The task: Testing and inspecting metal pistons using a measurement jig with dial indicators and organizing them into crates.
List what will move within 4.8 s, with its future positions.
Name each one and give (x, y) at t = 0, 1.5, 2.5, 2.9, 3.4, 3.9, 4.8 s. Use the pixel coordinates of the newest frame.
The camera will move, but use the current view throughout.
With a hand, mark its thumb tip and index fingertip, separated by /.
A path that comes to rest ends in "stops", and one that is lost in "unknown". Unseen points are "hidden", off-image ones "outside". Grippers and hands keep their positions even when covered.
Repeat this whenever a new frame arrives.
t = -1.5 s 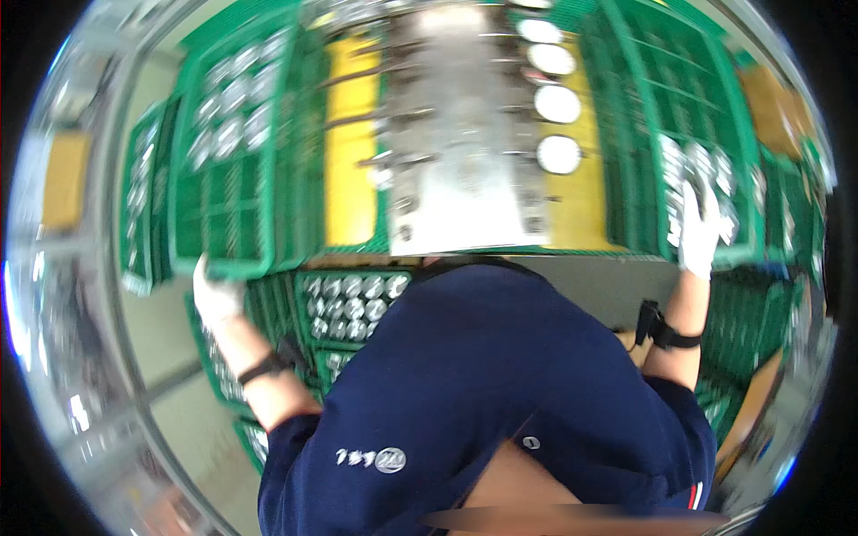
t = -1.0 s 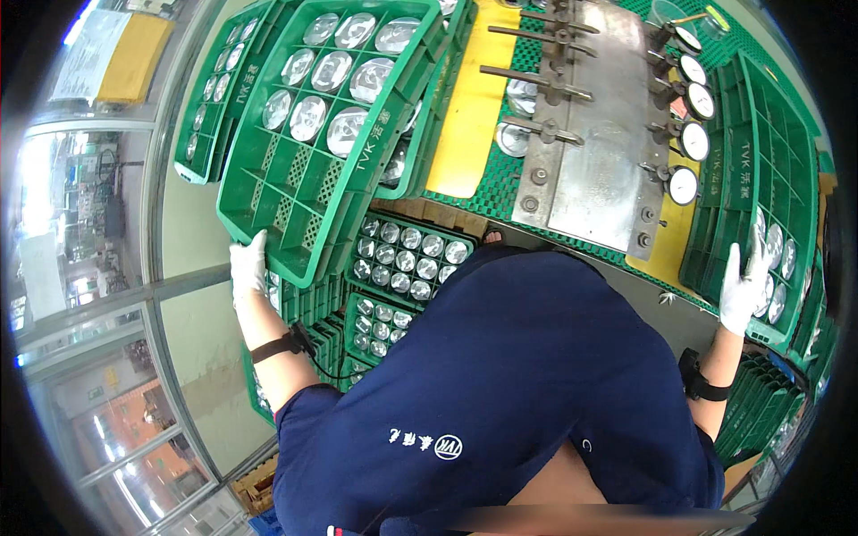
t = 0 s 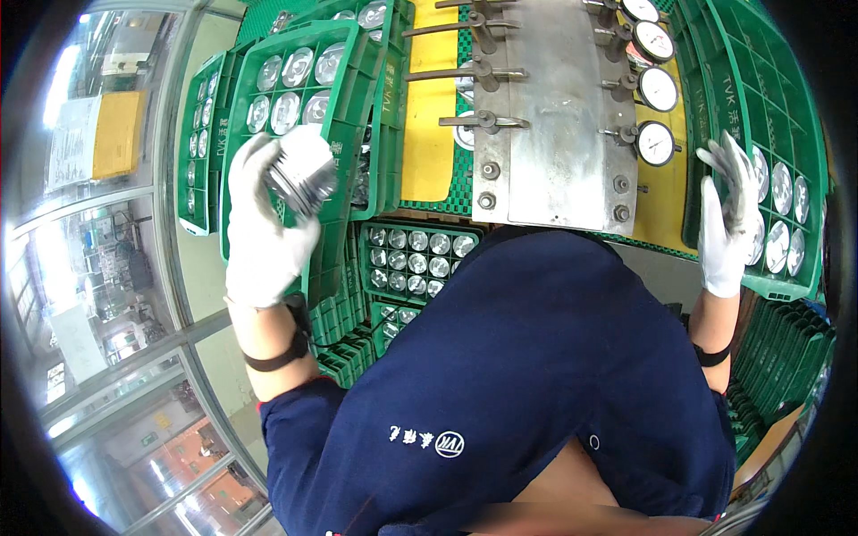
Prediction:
silver metal piston: (303, 169) (562, 121) (789, 120) (758, 116) stops
silver metal piston: (319, 110) (319, 110) (303, 116) (306, 107) (286, 104) (544, 146) (570, 124)
left hand: (305, 198)/(275, 138) (559, 145)/(568, 80) (309, 129)/(298, 84) (291, 114)/(305, 66) (302, 120)/(272, 76) (513, 172)/(530, 87) (559, 149)/(570, 81)
right hand: (706, 182)/(726, 140) (577, 204)/(593, 144) unknown

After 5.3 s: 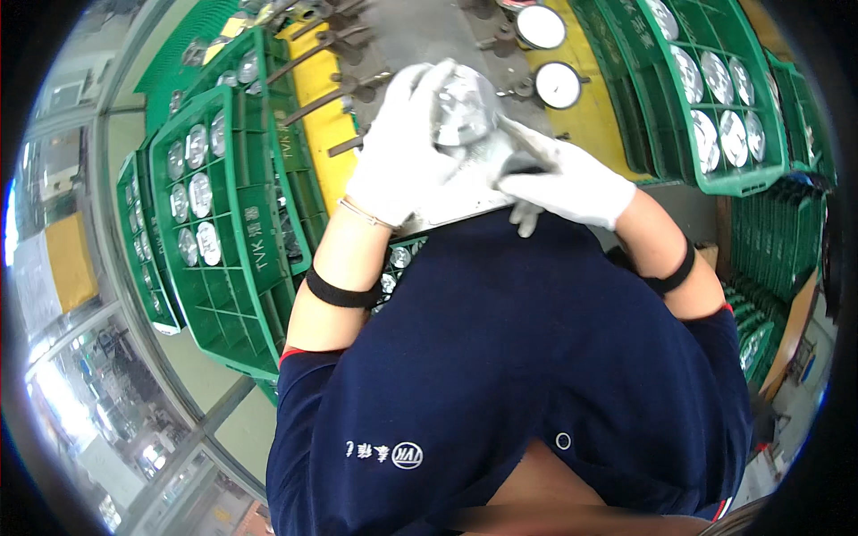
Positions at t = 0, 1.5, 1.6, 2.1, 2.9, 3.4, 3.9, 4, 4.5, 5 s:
silver metal piston: (463, 107) (705, 33) (704, 30) stops
silver metal piston: (220, 134) (269, 136) (328, 133) (471, 133) (469, 101) (481, 144) (757, 78) (771, 48) (728, 33) (730, 43)
silver metal piston: (209, 243) (209, 243) (209, 243) (209, 243) (209, 243) (209, 243) (217, 230) (204, 249) (168, 256) (382, 139)
left hand: (469, 140)/(453, 58) (294, 168)/(222, 115) (343, 175)/(279, 111) (452, 166)/(491, 103) (473, 134)/(452, 59) (497, 181)/(474, 78) (217, 251)/(199, 205) (220, 246)/(201, 210) (178, 251)/(158, 229) (424, 194)/(331, 94)
right hand: (507, 184)/(503, 115) (704, 18)/(709, 30) (712, 17)/(712, 20) (546, 177)/(525, 144) (505, 178)/(502, 112) (502, 167)/(487, 112) unknown

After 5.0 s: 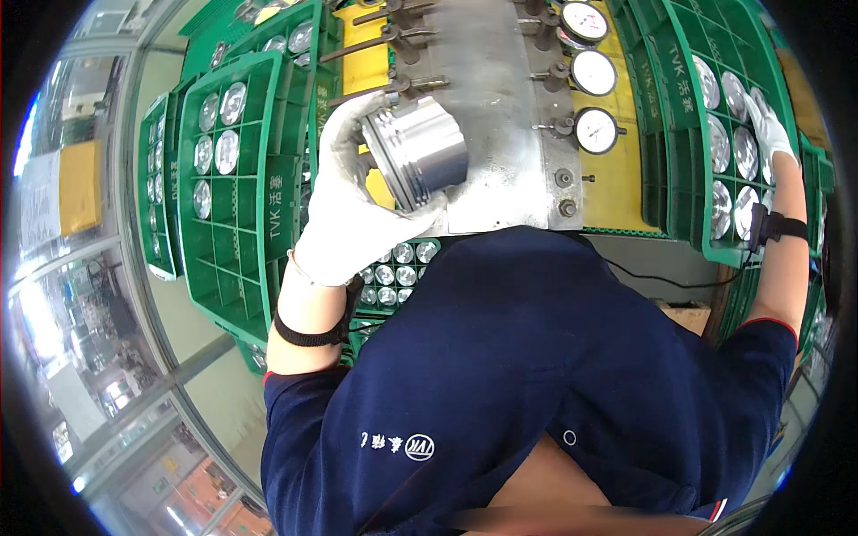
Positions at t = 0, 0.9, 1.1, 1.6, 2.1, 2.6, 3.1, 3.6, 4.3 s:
silver metal piston: (416, 151) (498, 132) (499, 128) (527, 201) (760, 147) (727, 37) (689, 24) stops
silver metal piston: (202, 198) (202, 198) (202, 198) (202, 198) (200, 215) (169, 206) (244, 224) (471, 154) (497, 134)
left hand: (441, 206)/(373, 96) (490, 162)/(491, 85) (489, 158)/(491, 81) (523, 244)/(534, 135) (201, 219)/(190, 186) (182, 219)/(151, 188) (243, 250)/(241, 191) (471, 194)/(435, 84) (499, 156)/(483, 87)
right hand: (758, 113)/(748, 88) (516, 208)/(530, 149) (518, 201)/(532, 144) (557, 185)/(511, 171) (797, 162)/(774, 121) (721, 12)/(718, 12) outside/(679, 6) (745, 55)/(732, 49) (518, 203)/(527, 148)

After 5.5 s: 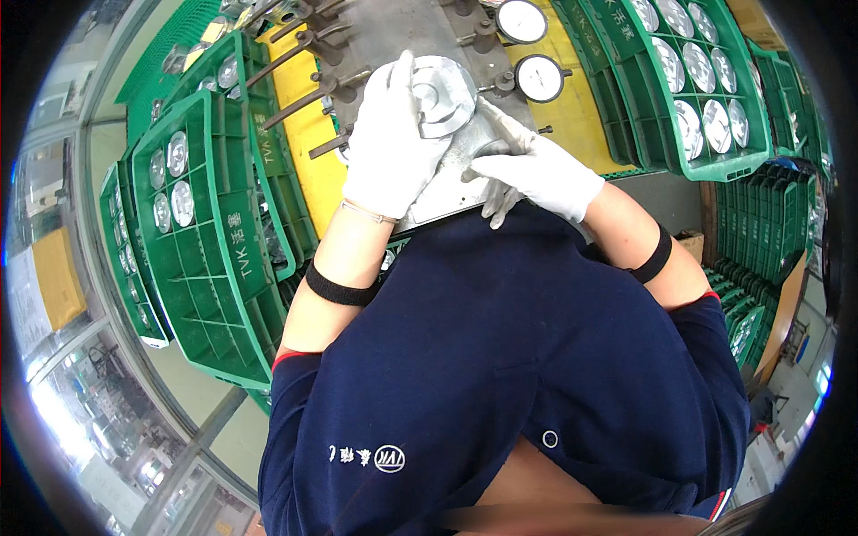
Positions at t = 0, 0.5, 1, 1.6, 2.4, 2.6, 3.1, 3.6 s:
silver metal piston: (440, 96) (602, 109) (773, 79) outside stops
silver metal piston: (177, 153) (177, 153) (179, 153) (202, 231) (443, 144) (451, 133) (446, 103) (473, 124)
left hand: (446, 120)/(411, 53) (160, 117)/(144, 104) (186, 156)/(174, 138) (164, 290)/(169, 235) (460, 179)/(409, 75) (456, 160)/(438, 78) (452, 130)/(427, 57) (491, 155)/(452, 50)
right hand: (478, 167)/(478, 109) (676, 87)/(572, 68) unknown

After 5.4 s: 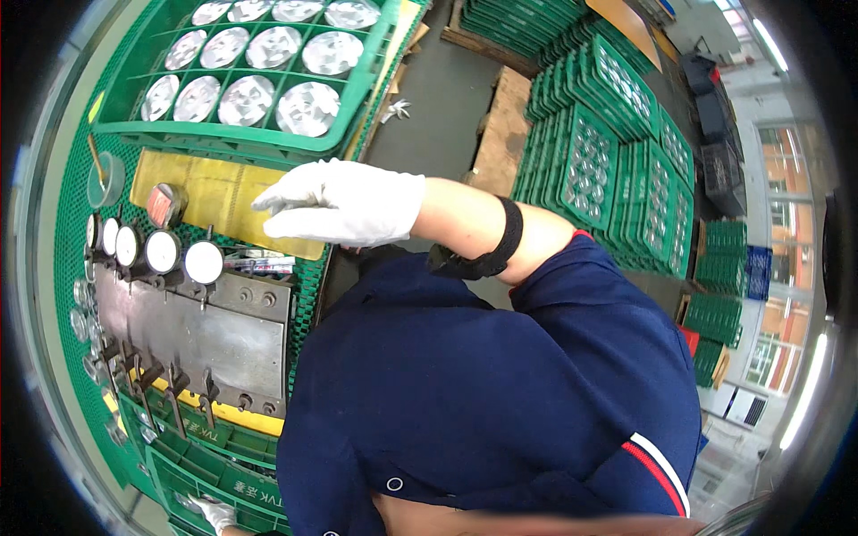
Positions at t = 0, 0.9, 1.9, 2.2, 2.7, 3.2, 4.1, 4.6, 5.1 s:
silver metal piston: (196, 504) (221, 445) (215, 332) (207, 327) (204, 325) (100, 62) (152, 48) (167, 35) (138, 82)
left hand: (191, 493)/(190, 485) (247, 430)/(188, 460) (233, 346)/(172, 337) (228, 346)/(167, 332) (223, 343)/(161, 333) (236, 383)/(169, 389) (303, 446)/(272, 456) outside (254, 534)/(231, 520)
right hand: (281, 235)/(268, 208) (222, 280)/(198, 285) (269, 353)/(235, 304) (262, 348)/(229, 299) (259, 344)/(226, 299) (125, 65)/(107, 80) (131, 66)/(147, 52) (189, 23)/(174, 18) (218, 41)/(218, 13)

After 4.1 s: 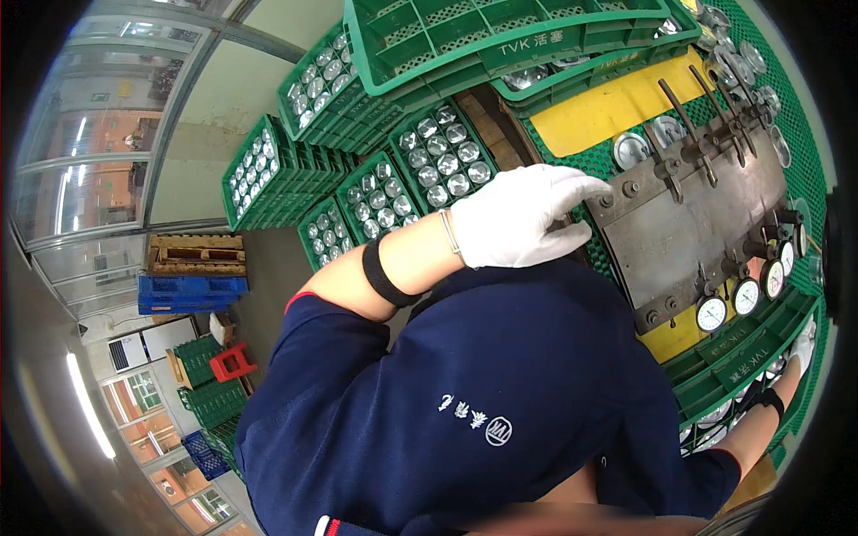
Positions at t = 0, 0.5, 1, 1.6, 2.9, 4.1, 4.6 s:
silver metal piston: outside outside outside outside (621, 191) (685, 235) (687, 233)
left hand: (584, 230)/(605, 188) outside outside outside (619, 234)/(653, 129) (671, 245)/(726, 229) (671, 236)/(728, 223)
right hand: (813, 315)/(807, 325) (787, 367)/(800, 361) (746, 435)/(755, 440) (739, 428)/(749, 425) (794, 323)/(802, 328) (647, 280)/(684, 267) (647, 277)/(681, 264)

